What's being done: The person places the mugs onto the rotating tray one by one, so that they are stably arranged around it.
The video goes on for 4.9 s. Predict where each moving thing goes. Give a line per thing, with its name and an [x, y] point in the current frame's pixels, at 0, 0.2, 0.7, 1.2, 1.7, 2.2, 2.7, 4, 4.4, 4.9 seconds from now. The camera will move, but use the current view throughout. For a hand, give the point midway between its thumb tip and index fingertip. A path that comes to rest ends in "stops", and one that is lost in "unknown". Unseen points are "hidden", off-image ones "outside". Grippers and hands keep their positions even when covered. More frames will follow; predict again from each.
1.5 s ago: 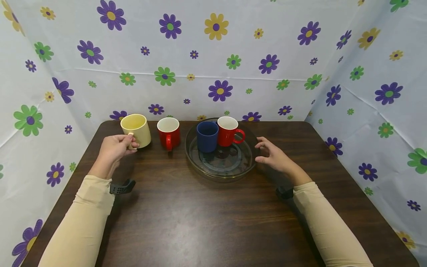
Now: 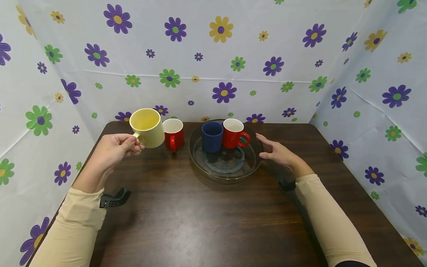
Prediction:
yellow mug: [147, 128] [152, 129] [164, 133] [179, 140] [191, 145] [199, 145] [208, 146] [225, 153] [229, 155] [230, 155]
dark blue mug: [212, 136] [213, 136] [214, 136] [216, 134] [217, 134] [218, 133] [221, 130] stops
red mug with white inside: [233, 133] [234, 133] [235, 134] [237, 135] [238, 136] [239, 137] [240, 138] [244, 140] stops
left hand: [137, 142] [140, 143] [150, 147] [162, 154] [175, 159] [182, 159] [191, 157] [210, 161] [214, 161] [216, 161]
right hand: [258, 145] [258, 146] [259, 148] [259, 150] [262, 142] [259, 145] [259, 149] [259, 155] stops

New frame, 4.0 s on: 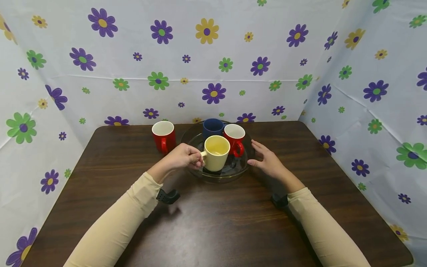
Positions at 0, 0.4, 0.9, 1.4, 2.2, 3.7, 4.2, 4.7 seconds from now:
yellow mug: [216, 153] [220, 154] [221, 154] [221, 156] [223, 157] [229, 157] stops
left hand: [202, 161] [206, 161] [208, 161] [207, 163] [207, 162] [215, 161] [215, 161] [209, 153]

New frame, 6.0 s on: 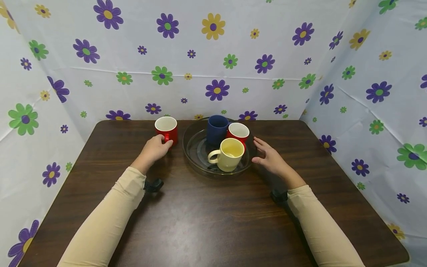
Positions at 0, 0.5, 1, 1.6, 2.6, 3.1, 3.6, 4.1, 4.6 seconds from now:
red mug with white inside: [167, 131] [167, 130] [167, 131] [162, 130] [160, 128] [163, 127] [166, 127] [173, 128] [182, 132]
left hand: [167, 143] [171, 140] [167, 141] [159, 139] [155, 139] [156, 139] [159, 139] [162, 142] [170, 145]

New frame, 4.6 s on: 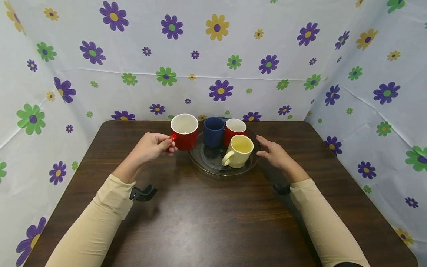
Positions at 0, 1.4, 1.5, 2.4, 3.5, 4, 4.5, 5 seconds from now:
red mug with white inside: [185, 132] [197, 138] [197, 138] [210, 144] [215, 147] stops
red mug with white inside: [235, 130] [227, 125] stops
left hand: [173, 145] [184, 150] [184, 150] [197, 154] [203, 154] [203, 154] [201, 154] [199, 149]

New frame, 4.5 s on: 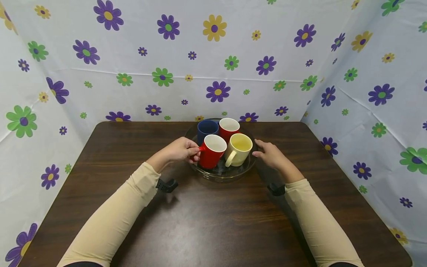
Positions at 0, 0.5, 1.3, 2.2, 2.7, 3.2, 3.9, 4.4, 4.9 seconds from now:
red mug with white inside: [213, 151] [211, 151] [214, 152] [218, 153] stops
left hand: [198, 155] [196, 151] [199, 151] [202, 150] [204, 150] [204, 149] [207, 149] [198, 137] [199, 139]

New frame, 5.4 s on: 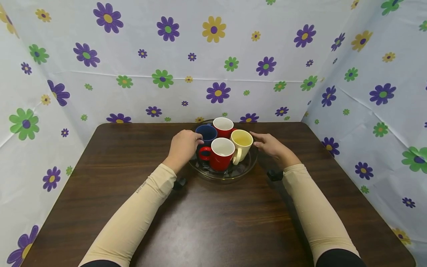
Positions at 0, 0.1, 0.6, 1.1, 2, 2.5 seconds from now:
right hand: [253, 138] [253, 138] [250, 135] [235, 117] [225, 126] [224, 125]

